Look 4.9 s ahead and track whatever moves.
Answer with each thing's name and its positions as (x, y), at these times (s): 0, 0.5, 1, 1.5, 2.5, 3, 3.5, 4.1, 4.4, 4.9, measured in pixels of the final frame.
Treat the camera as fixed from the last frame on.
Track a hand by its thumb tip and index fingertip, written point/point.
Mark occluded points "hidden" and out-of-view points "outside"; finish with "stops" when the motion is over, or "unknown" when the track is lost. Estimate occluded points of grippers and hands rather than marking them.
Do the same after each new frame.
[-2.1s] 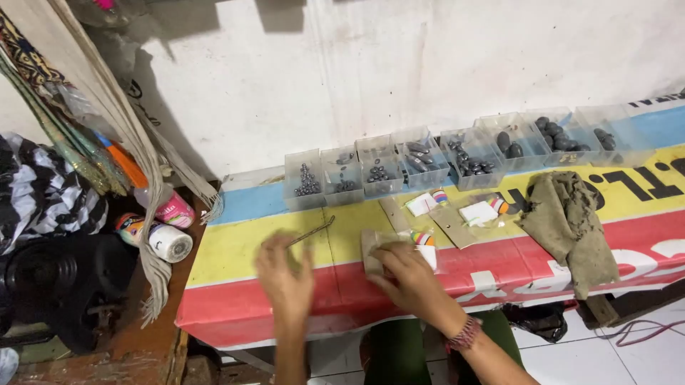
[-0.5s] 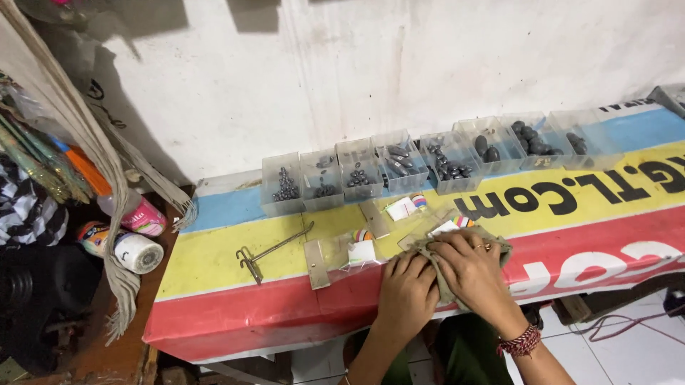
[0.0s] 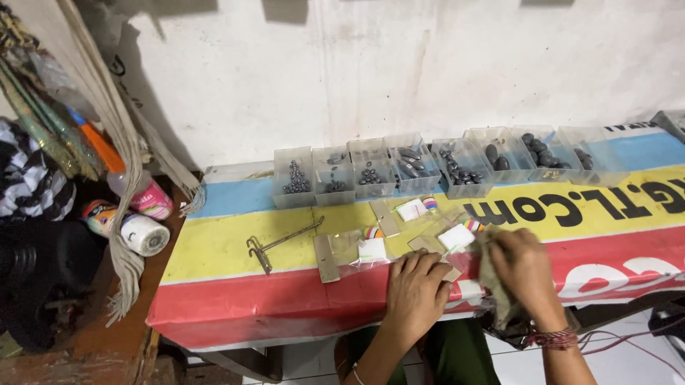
olive green cloth: (495, 276) (471, 240) (506, 269) (583, 238) (462, 237) (500, 264) (503, 277) (488, 256) (485, 259) (525, 273)
clear packet with striped float: (449, 242) (429, 237) (456, 236) (464, 251) (471, 255) (458, 252) (457, 250) (436, 250) (437, 250) (459, 253)
left hand: (448, 282)/(449, 269) (462, 274)/(454, 250) (450, 276)/(457, 250) (461, 286)/(458, 255) (448, 279)/(441, 264) (451, 280)/(445, 261) (453, 277)/(454, 255) (436, 278)/(443, 248) (440, 279)/(442, 252) (442, 277)/(445, 254)
right hand: (491, 246)/(493, 234) (475, 234)/(484, 207) (546, 268)/(543, 265) (620, 240)/(621, 238) (434, 251)/(433, 246) (506, 218)/(507, 210) (480, 232)/(484, 230) (451, 274)/(448, 268) (460, 279)/(456, 271) (529, 275)/(531, 268)

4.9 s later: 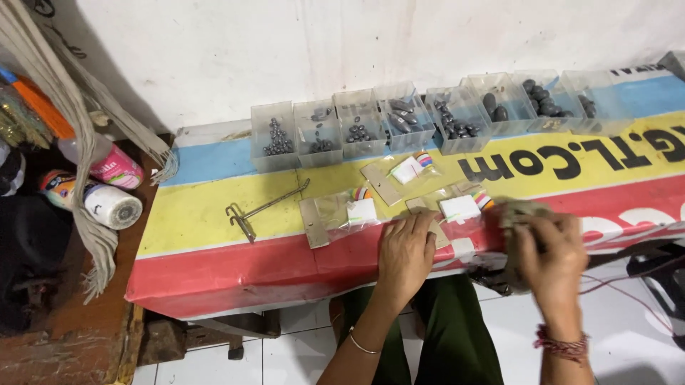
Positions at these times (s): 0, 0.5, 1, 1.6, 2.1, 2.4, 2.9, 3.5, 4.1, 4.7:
olive green cloth: (519, 230) (465, 251) (489, 252) (471, 257) (552, 244) (488, 216) (470, 235) (515, 217) (522, 230) (524, 222)
clear packet with striped float: (452, 212) (450, 203) (449, 211) (450, 206) (460, 216) (459, 215) (459, 215) (457, 214) (458, 215) (474, 215)
left hand: (433, 237)/(436, 213) (430, 240)/(434, 216) (427, 237)/(431, 219) (448, 247)/(439, 227) (435, 231)/(441, 218) (443, 243)/(442, 226) (440, 244)/(441, 226) (441, 241)/(443, 222) (448, 238)/(445, 206) (459, 214)/(454, 207)
right hand: (522, 231)/(525, 224) (450, 240)/(445, 234) (505, 221)/(510, 210) (474, 253)/(471, 241) (570, 231)/(571, 223) (422, 208)/(422, 207) (434, 196)/(432, 198) (549, 186)/(552, 180) (476, 207)/(473, 200) (555, 194)/(544, 190)

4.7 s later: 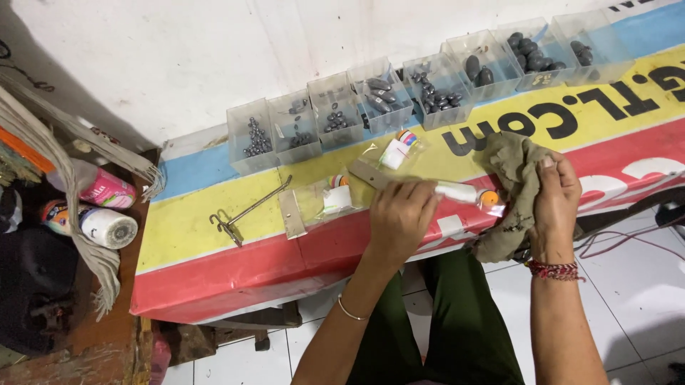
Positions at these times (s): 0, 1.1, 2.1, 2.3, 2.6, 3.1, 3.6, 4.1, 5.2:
olive green cloth: (514, 192) (491, 187) (461, 210) (480, 212) (473, 211) (493, 212) (510, 179) (502, 157) (500, 177)
clear packet with striped float: (454, 194) (434, 202) (437, 201) (445, 201) (446, 203) (446, 202) (445, 206) (444, 195) (426, 193)
left hand: (439, 194)/(433, 187) (416, 192)/(414, 168) (423, 197)/(418, 177) (425, 198)/(420, 178) (426, 199)/(422, 182) (421, 198)/(423, 180) (423, 200)/(422, 173) (423, 194)/(425, 186) (416, 175)/(406, 156)
right hand: (545, 159)/(533, 156) (461, 197)/(462, 184) (450, 222)/(451, 216) (482, 212)/(483, 208) (486, 178)/(486, 166) (497, 154)/(499, 147) (467, 171)/(461, 166) (497, 166)/(489, 170) (502, 173)/(505, 162)

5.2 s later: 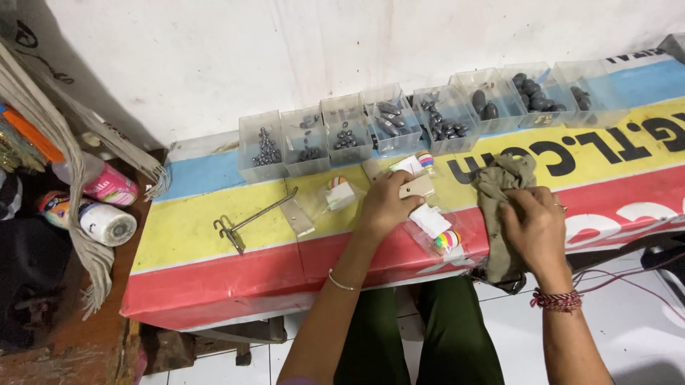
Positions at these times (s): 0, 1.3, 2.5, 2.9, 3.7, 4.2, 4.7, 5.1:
olive green cloth: (503, 209) (502, 217) (504, 218) (498, 213) (520, 210) (507, 210) (512, 209) (508, 205)
clear packet with striped float: (430, 217) (431, 221) (433, 220) (432, 219) (431, 209) (489, 141) (517, 118) (492, 144)
left hand: (422, 199)/(413, 180) (417, 201)/(410, 185) (420, 201)/(411, 185) (419, 196)/(407, 183) (417, 184)/(405, 178) (479, 131)/(469, 128) (505, 103)/(500, 102) (439, 150)/(429, 131)
right hand: (506, 204)/(509, 194) (452, 215)/(441, 207) (467, 233)/(451, 226) (503, 236)/(497, 214) (538, 213)/(542, 191) (508, 219)/(511, 212) (519, 221)/(517, 209) (517, 220)/(515, 207)

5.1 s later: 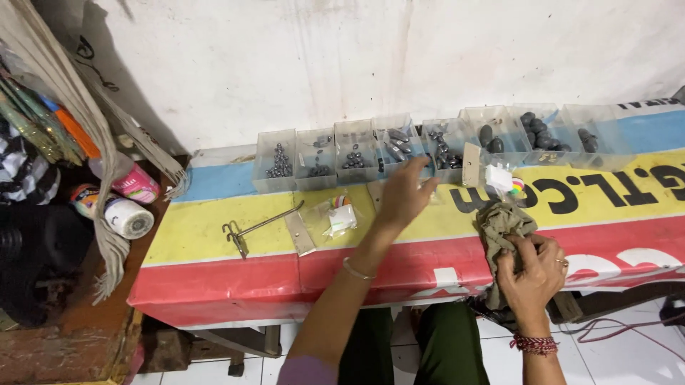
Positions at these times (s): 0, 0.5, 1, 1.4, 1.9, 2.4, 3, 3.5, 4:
olive green cloth: (505, 237) (505, 243) (436, 254) (466, 263) (434, 258) (475, 269) (484, 273) (427, 260) (469, 287)
clear packet with striped float: (379, 192) (401, 215) (396, 238) (389, 252) (383, 256) (398, 248) (391, 260) stops
left hand: (438, 178)/(431, 159) (409, 245)/(401, 225) (410, 276)/(398, 267) (406, 277)/(396, 262) (401, 276)/(399, 262) (402, 265)/(385, 227) (381, 235)/(383, 214) (392, 232)/(395, 218) (391, 230)/(391, 218)
right hand: (513, 254)/(512, 241) (509, 251)/(514, 240) (419, 272)/(421, 262) (475, 246)/(476, 231) (434, 246)/(438, 235) (485, 255)/(487, 240) (501, 256)/(500, 246) (425, 255)/(412, 240) (472, 268)/(458, 244)

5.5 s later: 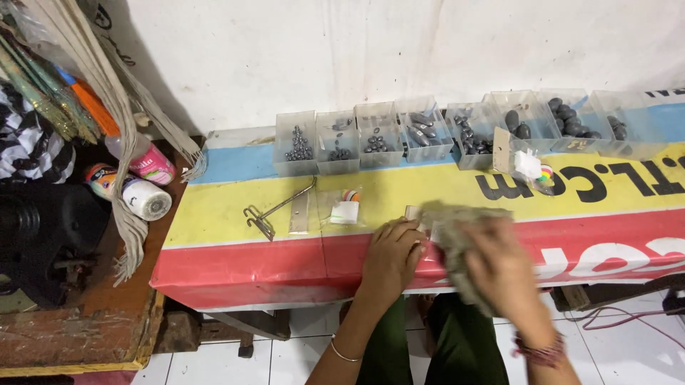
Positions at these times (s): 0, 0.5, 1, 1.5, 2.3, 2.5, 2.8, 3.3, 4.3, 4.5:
olive green cloth: (462, 244) (483, 278) (466, 245) (525, 263) (473, 231) (451, 221) (457, 235) (474, 233) (506, 250) (495, 255)
clear packet with striped float: (424, 222) (442, 233) (424, 223) (441, 236) (429, 230) (427, 228) (423, 224) (432, 228) stops
left hand: (421, 245)/(425, 241) (421, 248)/(422, 242) (426, 248)/(439, 235) (421, 247)/(438, 235) (403, 249)/(403, 248) (405, 247)/(404, 247) (402, 250)/(405, 248) (434, 254)/(428, 237) (432, 252)/(420, 234) (433, 252)/(420, 236)
right hand: (472, 250)/(459, 224) (485, 289)/(467, 267) (455, 228)/(441, 224) (524, 233)/(511, 209) (467, 202)/(454, 182) (434, 232)/(390, 222) (436, 206)/(424, 188) (469, 235)/(456, 223) (513, 246)/(512, 230) (470, 266)/(468, 246)

